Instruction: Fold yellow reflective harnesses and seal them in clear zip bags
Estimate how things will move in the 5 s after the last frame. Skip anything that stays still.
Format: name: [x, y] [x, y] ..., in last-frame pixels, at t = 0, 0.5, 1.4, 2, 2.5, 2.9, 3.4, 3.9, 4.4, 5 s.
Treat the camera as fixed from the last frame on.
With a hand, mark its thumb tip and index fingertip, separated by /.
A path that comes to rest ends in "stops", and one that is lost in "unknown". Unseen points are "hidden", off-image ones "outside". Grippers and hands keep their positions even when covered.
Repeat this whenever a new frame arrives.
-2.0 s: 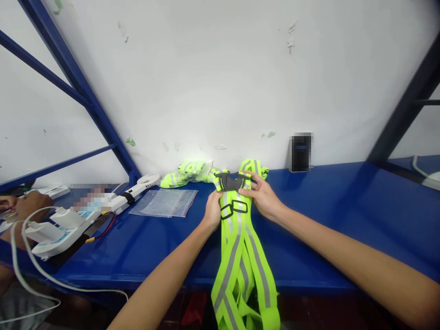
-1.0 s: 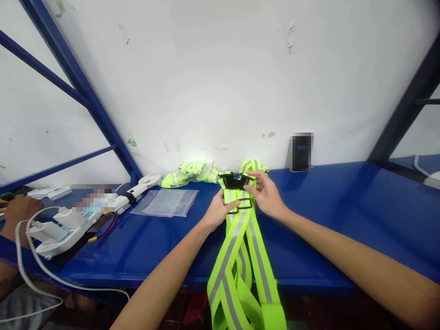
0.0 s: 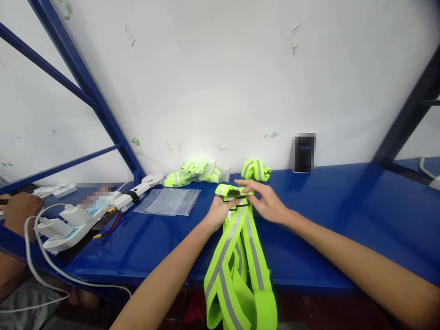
yellow reflective harness: [239, 252] [237, 247] [239, 237] [237, 237] [239, 238] [231, 244] [228, 246] [232, 242] [239, 238] [245, 241]
left hand: [242, 201]/[239, 194] [237, 201]/[233, 189] [237, 193]/[251, 202] [248, 220]/[253, 209] [248, 217]/[256, 214] [242, 214]/[250, 210] [233, 193]/[245, 211] [234, 194]/[245, 212] [244, 203]/[249, 211] [233, 199]/[243, 199]
right hand: [248, 197]/[242, 197] [239, 198]/[236, 191] [251, 178]/[256, 173] [249, 180]/[258, 178] [248, 183]/[255, 179] [250, 198]/[239, 198] [249, 208]/[237, 202] [241, 200]/[237, 178] [245, 197]/[241, 177] [248, 202]/[234, 191]

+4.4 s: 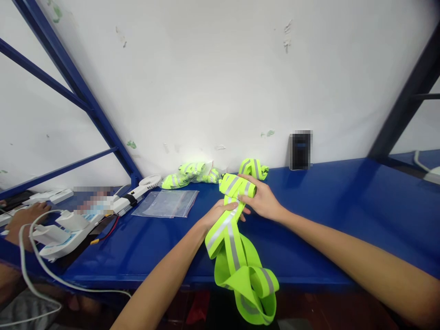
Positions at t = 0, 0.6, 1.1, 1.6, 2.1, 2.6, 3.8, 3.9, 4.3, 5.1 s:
yellow reflective harness: [237, 238] [244, 241] [239, 237] [239, 223] [241, 203] [234, 205] [238, 198] [238, 193] [240, 186] [238, 201]
left hand: [242, 203]/[247, 211] [230, 199]/[241, 199] [226, 207]/[235, 189] [235, 203]/[234, 182] [245, 205]/[247, 203] [237, 206]/[244, 208] [231, 194]/[231, 184] [228, 191]/[229, 182] [240, 203]/[243, 196] [239, 205]/[229, 186]
right hand: [242, 197]/[238, 177] [245, 201]/[232, 191] [235, 208]/[231, 184] [237, 211]/[233, 198] [244, 189]/[243, 175] [245, 193]/[240, 175] [237, 198]/[236, 184] [237, 195]/[239, 182] [244, 185]/[248, 171] [249, 206]/[234, 188]

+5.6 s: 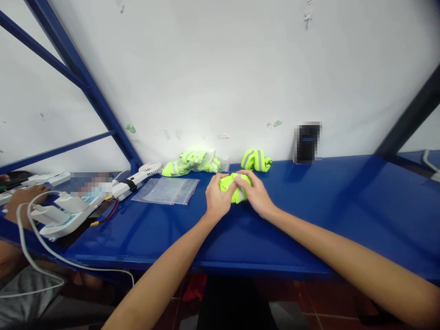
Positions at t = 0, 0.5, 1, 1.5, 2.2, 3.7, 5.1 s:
yellow reflective harness: [235, 188] [226, 185] [230, 190] [238, 184] [238, 182] [235, 183] [230, 185]
clear zip bag: [169, 191] [169, 191] [169, 191] [173, 193] [205, 199] [205, 191] [205, 185]
left hand: [237, 182]/[232, 178] [226, 175]/[223, 177] [216, 174]/[220, 181] [205, 186]/[205, 190] [223, 183]/[220, 191] [240, 198]/[240, 175] [226, 195]/[225, 171]
right hand: [237, 179]/[237, 177] [230, 171]/[228, 173] [229, 171]/[231, 177] [242, 165]/[241, 172] [244, 163]/[243, 168] [242, 165]/[241, 169] [229, 184]/[227, 176]

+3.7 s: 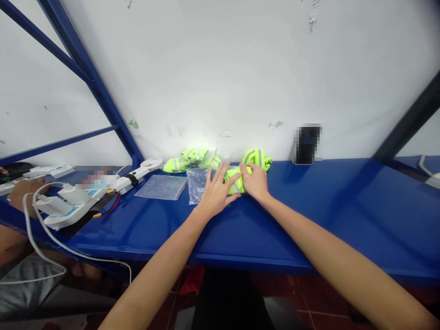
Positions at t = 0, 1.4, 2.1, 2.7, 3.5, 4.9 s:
yellow reflective harness: [234, 181] [229, 182] [227, 183] [220, 189] [210, 187] [213, 209]
clear zip bag: [205, 186] [205, 180] [206, 181] [205, 187] [213, 185] [214, 207]
left hand: [238, 195]/[240, 173] [225, 191]/[225, 168] [228, 192]/[228, 168] [227, 199]/[235, 173] [235, 199]/[249, 179] [218, 182]/[219, 187]
right hand: [241, 163]/[240, 167] [228, 181]/[227, 173] [223, 185]/[226, 174] [225, 188]/[221, 180] [225, 193]/[216, 188] [231, 193]/[227, 185]

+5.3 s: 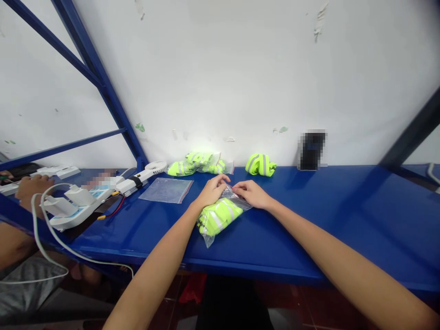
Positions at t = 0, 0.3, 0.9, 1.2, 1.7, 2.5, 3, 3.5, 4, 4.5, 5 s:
left hand: [224, 186]/[230, 184] [228, 189]/[236, 191] [231, 188]/[234, 189] [230, 189]/[237, 188] [231, 189]/[237, 192] [228, 186]/[232, 180] [232, 184]/[234, 182] [231, 185]/[235, 184] [232, 184]/[235, 185] [236, 187]/[237, 184] [235, 187]/[238, 187]
right hand: [233, 191]/[232, 195] [236, 190]/[236, 194] [237, 188]/[235, 189] [240, 190]/[236, 193] [242, 191]/[239, 196] [234, 190]/[232, 183] [236, 191]/[235, 193] [239, 191]/[236, 194] [239, 191]/[237, 195] [235, 190]/[235, 193] [237, 192]/[241, 195]

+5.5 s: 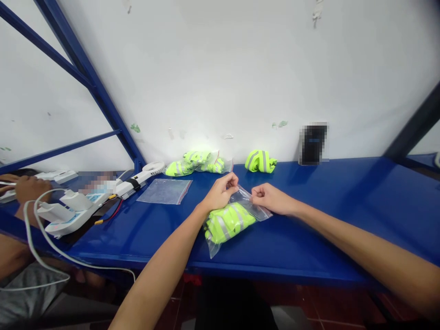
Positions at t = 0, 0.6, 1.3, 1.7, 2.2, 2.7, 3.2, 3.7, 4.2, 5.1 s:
yellow reflective harness: [229, 223] [230, 223] [195, 179] [200, 153] stops
clear zip bag: [233, 219] [232, 219] [199, 177] [205, 152] stops
yellow reflective harness: [261, 162] [261, 162] [261, 162] [261, 162] [256, 163] [242, 204] [237, 210] [251, 232] [256, 236] [246, 237]
right hand: [254, 202]/[258, 204] [260, 211]/[272, 217] [231, 162]/[228, 163] [220, 148]/[216, 151] [259, 157]/[256, 153] [248, 191]/[235, 185] [247, 184]/[241, 181] [248, 175]/[239, 184] [246, 188]/[243, 163] [241, 186]/[242, 186]

